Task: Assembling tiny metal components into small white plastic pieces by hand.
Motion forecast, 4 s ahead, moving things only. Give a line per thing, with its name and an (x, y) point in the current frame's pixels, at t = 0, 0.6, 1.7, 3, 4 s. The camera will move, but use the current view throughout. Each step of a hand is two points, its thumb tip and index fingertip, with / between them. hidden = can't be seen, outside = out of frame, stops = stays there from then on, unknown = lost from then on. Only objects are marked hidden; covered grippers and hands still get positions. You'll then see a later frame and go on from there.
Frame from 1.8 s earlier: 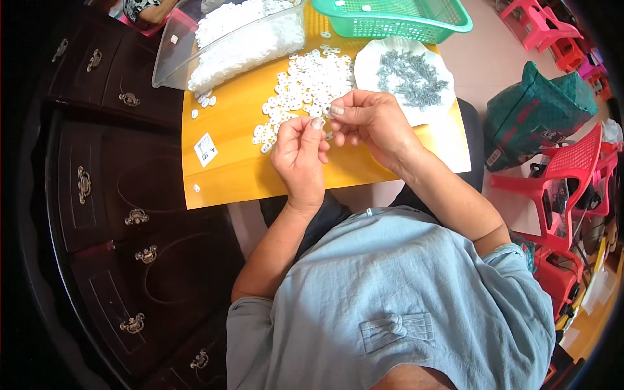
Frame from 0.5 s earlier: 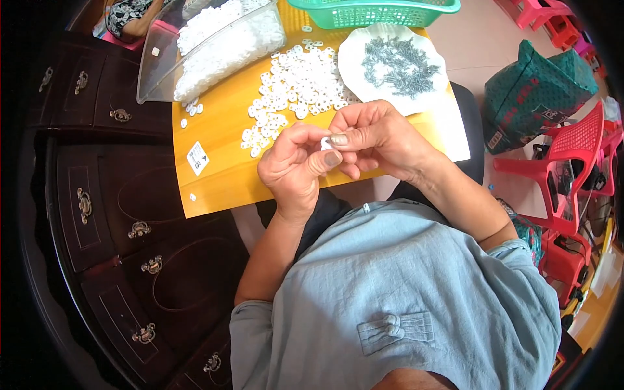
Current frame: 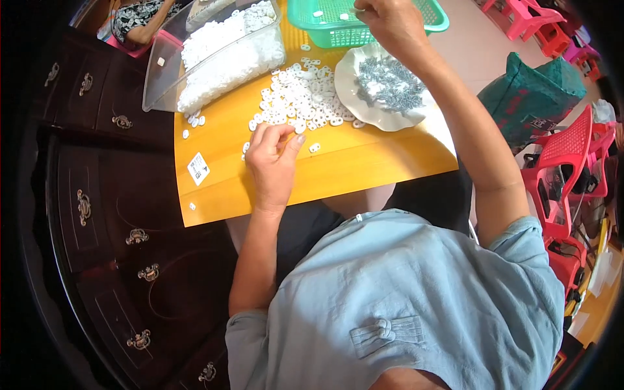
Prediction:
left hand: (301, 139)/(292, 133) (316, 156)/(309, 149) (319, 144)/(328, 147) (305, 146)/(308, 147) (316, 151)/(314, 147)
right hand: (359, 6)/(362, 3) (388, 93)/(384, 86) (334, 141)/(330, 128) (325, 142)/(323, 141) (322, 142)/(320, 138)

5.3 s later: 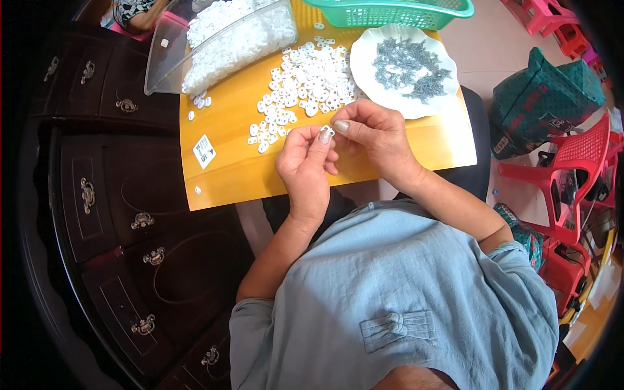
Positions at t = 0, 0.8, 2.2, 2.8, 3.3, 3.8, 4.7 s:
small white plastic insert: (328, 131) (323, 133) (325, 136) (323, 135) (259, 162) (258, 162) (321, 128)
tiny metal spring: (332, 125) (327, 128) (330, 132) (326, 131) (261, 156) hidden hidden
left hand: (324, 132)/(325, 132) (320, 135)/(321, 137) (325, 138)/(324, 141) (323, 137)/(323, 137) (254, 165)/(258, 163) (253, 163)/(257, 161) (313, 129)/(317, 129)
right hand: (340, 122)/(336, 125) (335, 129)/(331, 129) (339, 134)/(336, 128) (335, 136)/(330, 131) (270, 153)/(270, 142) (274, 150)/(274, 137) (338, 117)/(335, 110)

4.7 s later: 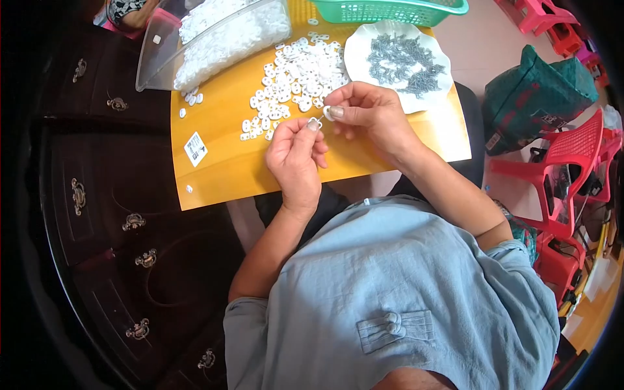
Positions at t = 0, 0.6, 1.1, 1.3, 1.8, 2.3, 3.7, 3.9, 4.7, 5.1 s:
small white plastic insert: (315, 123) (322, 119) (328, 130) (332, 140) (338, 145) (327, 139) (326, 135) (324, 137) (298, 140) (291, 148)
white oval plastic shell: (329, 113) (326, 115) (331, 123) (333, 132) (339, 141) (328, 135) (329, 129) (339, 119) hidden hidden
left hand: (307, 124)/(311, 124) (315, 121)/(319, 121) (335, 132)/(328, 113) (343, 146)/(335, 120) (349, 149)/(339, 134) (341, 143)/(330, 133) (324, 139)/(326, 141) (319, 140)/(323, 141) (290, 141)/(297, 143) (281, 149)/(289, 150)
right hand: (333, 111)/(329, 104) (331, 114)/(327, 108) (339, 117)/(338, 125) (341, 128)/(342, 136) (347, 135)/(350, 146) (335, 128)/(342, 141) (335, 129)/(337, 137) (341, 120)/(341, 130) (355, 135)/(350, 125) (334, 147)/(334, 138)

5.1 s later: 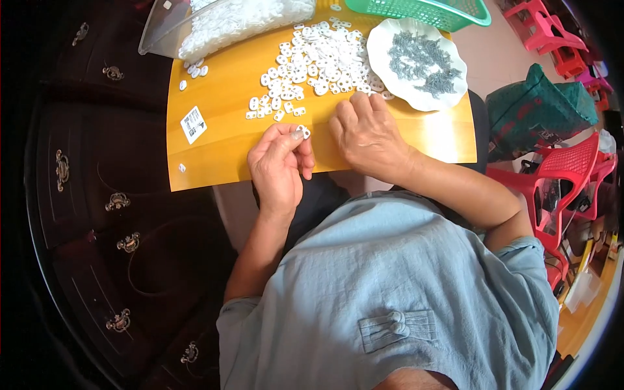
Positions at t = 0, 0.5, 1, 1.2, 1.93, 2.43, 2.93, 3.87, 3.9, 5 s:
small white plastic insert: (303, 132) (292, 117) (278, 103) (282, 71) (308, 85) (325, 89) (327, 91) (341, 110) stops
left hand: (293, 131)/(301, 133) (281, 120)/(289, 120) (269, 106)/(278, 100) (274, 77)/(290, 73) (298, 87)/(315, 87) (316, 90)/(335, 95) (316, 93)/(333, 97) (335, 112)/(336, 117) (335, 112)/(336, 117) (336, 119)/(337, 123)
right hand: (346, 136)/(347, 126) (350, 131)/(353, 119) (337, 131)/(335, 115) (312, 139)/(305, 123) (329, 148)/(329, 137) (336, 154)/(331, 138) (334, 155)/(330, 145) (353, 104)/(356, 110) (353, 104)/(356, 109) (355, 109)/(359, 110)

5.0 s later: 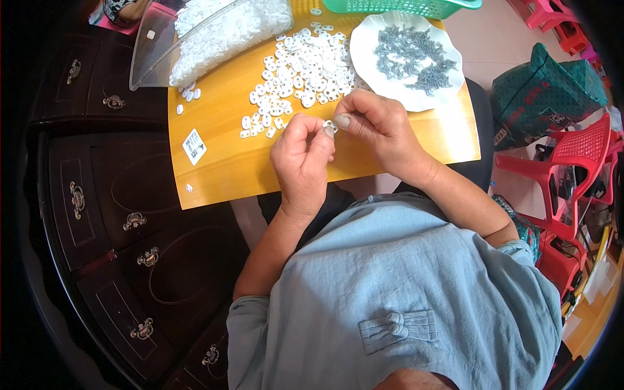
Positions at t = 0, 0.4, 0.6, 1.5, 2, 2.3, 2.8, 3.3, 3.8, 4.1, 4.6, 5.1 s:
small white plastic insert: (330, 127) (319, 133) (318, 134) (298, 137) (302, 142) (301, 142) (300, 143) (297, 143) (279, 114) (308, 95) (312, 103) (325, 119)
white oval plastic shell: hidden hidden hidden hidden (314, 124) (314, 124) (314, 124) (313, 121) (315, 142) (314, 146) (318, 150) (338, 108)
tiny metal spring: (334, 121) (323, 127) (323, 127) hidden hidden hidden (305, 137) (303, 137) hidden hidden hidden hidden
left hand: (324, 131)/(324, 135) (313, 135)/(317, 137) (311, 134)/(316, 138) (292, 138)/(299, 138) (295, 142)/(301, 144) (293, 143)/(300, 143) (290, 143)/(297, 143) (290, 144)/(295, 143) (269, 118)/(277, 113) (295, 100)/(314, 96) (304, 106)/(314, 104) (317, 122)/(320, 122)
right hand: (341, 119)/(346, 119) (329, 127)/(332, 126) (335, 121)/(334, 118) (380, 120)/(379, 115) (373, 114)/(371, 112) (358, 120)/(352, 111) (334, 126)/(331, 115) (326, 119)/(327, 113) (323, 143)/(320, 131) (322, 148)/(316, 133) (328, 147)/(326, 138) (346, 102)/(344, 102)

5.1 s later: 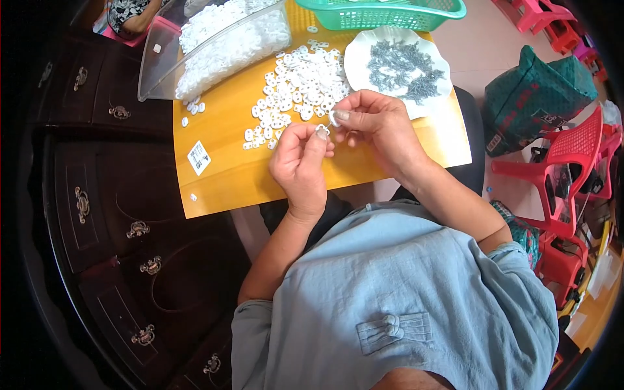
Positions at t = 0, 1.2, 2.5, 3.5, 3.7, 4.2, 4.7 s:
small white plastic insert: (323, 130) (320, 147) (330, 168) hidden hidden hidden hidden
white oval plastic shell: (333, 118) (323, 140) (329, 162) outside stops
left hand: (315, 132)/(318, 132) (322, 152)/(313, 134) (345, 177)/(328, 151) (308, 148)/(307, 135) (453, 181)/(452, 135) (444, 232)/(458, 217) (296, 164)/(293, 161)
right hand: (341, 113)/(339, 113) (330, 137)/(331, 144) (337, 153)/(340, 168) (364, 26)/(356, 18) (286, 134)/(275, 140) (311, 175)/(306, 173) (388, 78)/(385, 71)

